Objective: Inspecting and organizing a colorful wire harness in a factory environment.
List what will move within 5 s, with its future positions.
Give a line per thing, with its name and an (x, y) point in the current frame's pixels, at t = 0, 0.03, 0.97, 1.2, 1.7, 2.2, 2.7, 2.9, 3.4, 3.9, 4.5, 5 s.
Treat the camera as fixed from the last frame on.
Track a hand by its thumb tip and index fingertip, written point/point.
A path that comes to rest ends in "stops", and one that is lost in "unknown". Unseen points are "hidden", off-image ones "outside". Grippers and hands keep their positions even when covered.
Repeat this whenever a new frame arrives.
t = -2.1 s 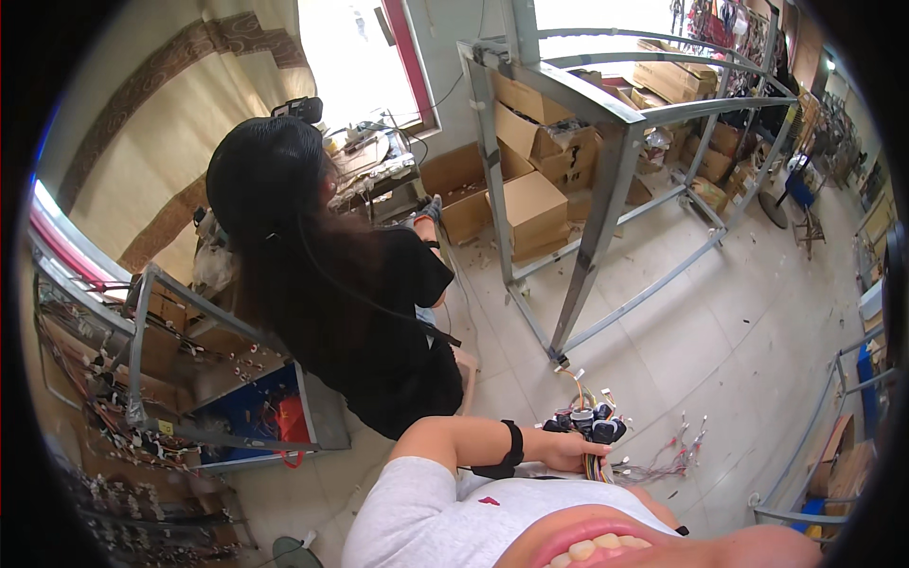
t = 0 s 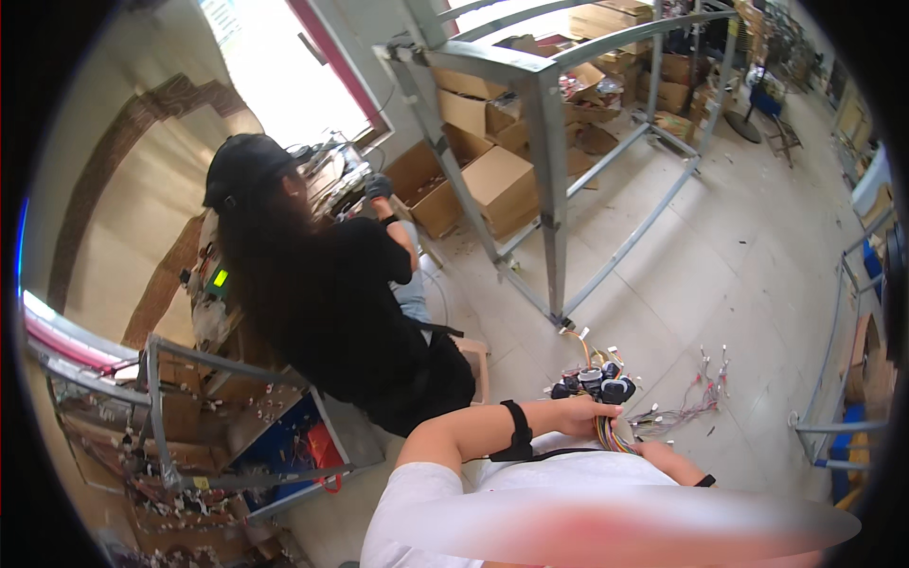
left hand: (620, 409)/(620, 415) (620, 409)/(619, 414) (623, 406)/(622, 412) (623, 406)/(623, 412) (625, 404)/(625, 410) (622, 401)/(624, 406) (622, 397)/(622, 402) (622, 395)/(621, 400) stops
right hand: (623, 470)/(626, 454) (622, 470)/(626, 454) (625, 468)/(626, 452) (626, 467)/(627, 452) (628, 466)/(628, 451) (629, 464)/(629, 450) (633, 458)/(634, 445) stops

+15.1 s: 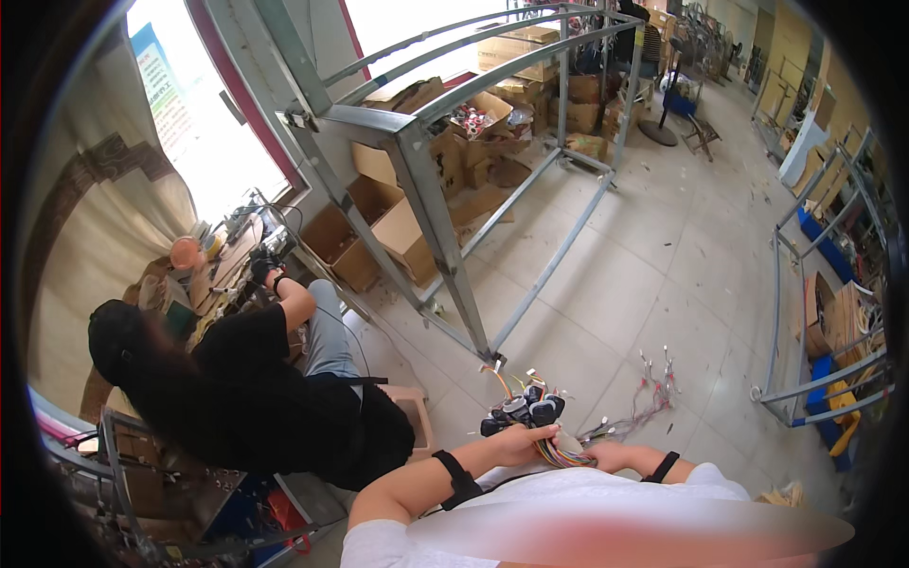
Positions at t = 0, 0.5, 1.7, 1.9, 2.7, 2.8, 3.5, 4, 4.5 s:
bundle of colorful wire harnesses with black connectors: (544, 430) (515, 428) hidden hidden hidden hidden hidden (490, 460) (494, 458)
left hand: (555, 426)/(560, 432) (522, 428)/(527, 431) (489, 461)/(492, 447) (479, 470)/(480, 460) (484, 466)/(487, 462) (486, 465)/(488, 462) (498, 460)/(500, 461) stops
right hand: (583, 479)/(577, 466) (562, 457)/(550, 443) (633, 540)/(590, 556) (570, 519)/(524, 526) (671, 470)/(634, 469) (563, 484)/(505, 473) (697, 477)/(654, 474) (472, 409)/(469, 387) (513, 406)/(510, 391)

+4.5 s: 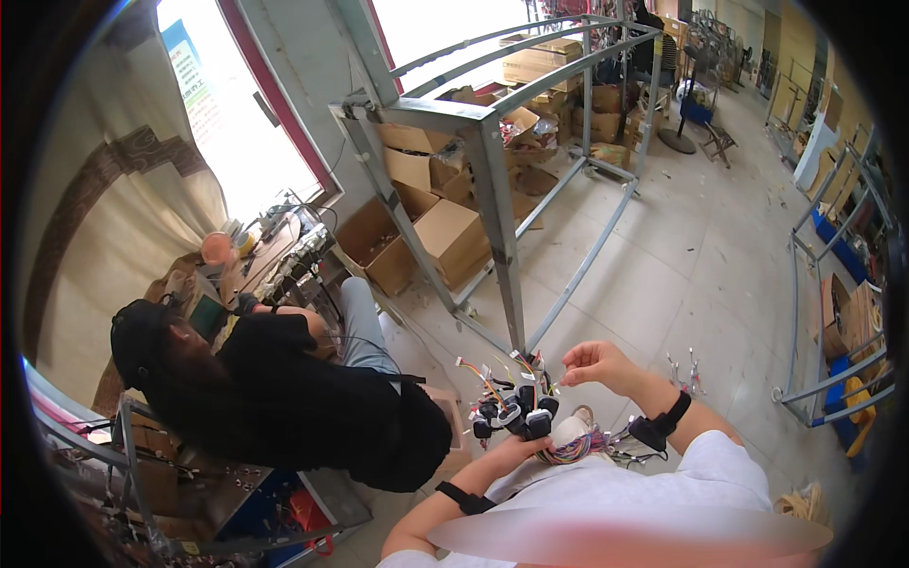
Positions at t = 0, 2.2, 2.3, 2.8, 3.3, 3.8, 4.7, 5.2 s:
single multicolored wire harness: hidden hidden hidden hidden hidden hidden (555, 346) (662, 329)
right hand: (570, 376)/(565, 364) (625, 443)/(623, 438) (621, 439)/(620, 434) (612, 425)/(609, 423) (588, 407)/(587, 402) (579, 416)/(573, 410) (550, 364)/(545, 353) (732, 258)/(722, 255)

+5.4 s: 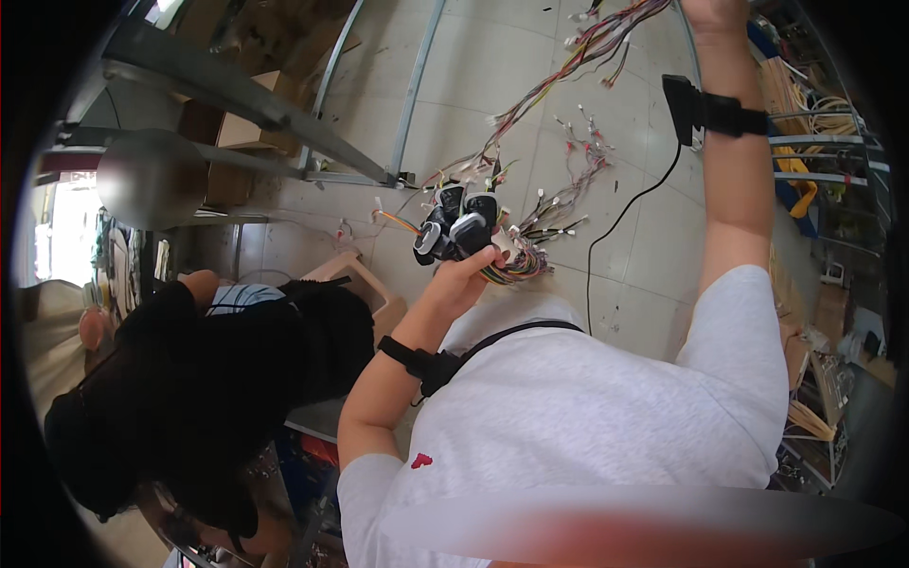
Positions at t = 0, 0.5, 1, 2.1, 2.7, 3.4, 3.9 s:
bundle of colorful wire harnesses with black connectors: (491, 251) (470, 242) (473, 239) (478, 239) (492, 221) (511, 171) (479, 202)
single multicolored wire harness: (604, 35) (622, 146) hidden hidden hidden hidden hidden
left hand: (491, 248)/(497, 236) (438, 210)/(462, 215) (431, 210)/(482, 206) (479, 229)/(484, 211) (501, 204)/(493, 183) (569, 151)/(568, 135) (515, 177)/(508, 166)
right hand: outside (640, 96)/(614, 85) (519, 280)/(515, 267) (522, 262)/(507, 246) (566, 217)/(566, 201) (539, 202)/(542, 181) (527, 215)/(527, 199)

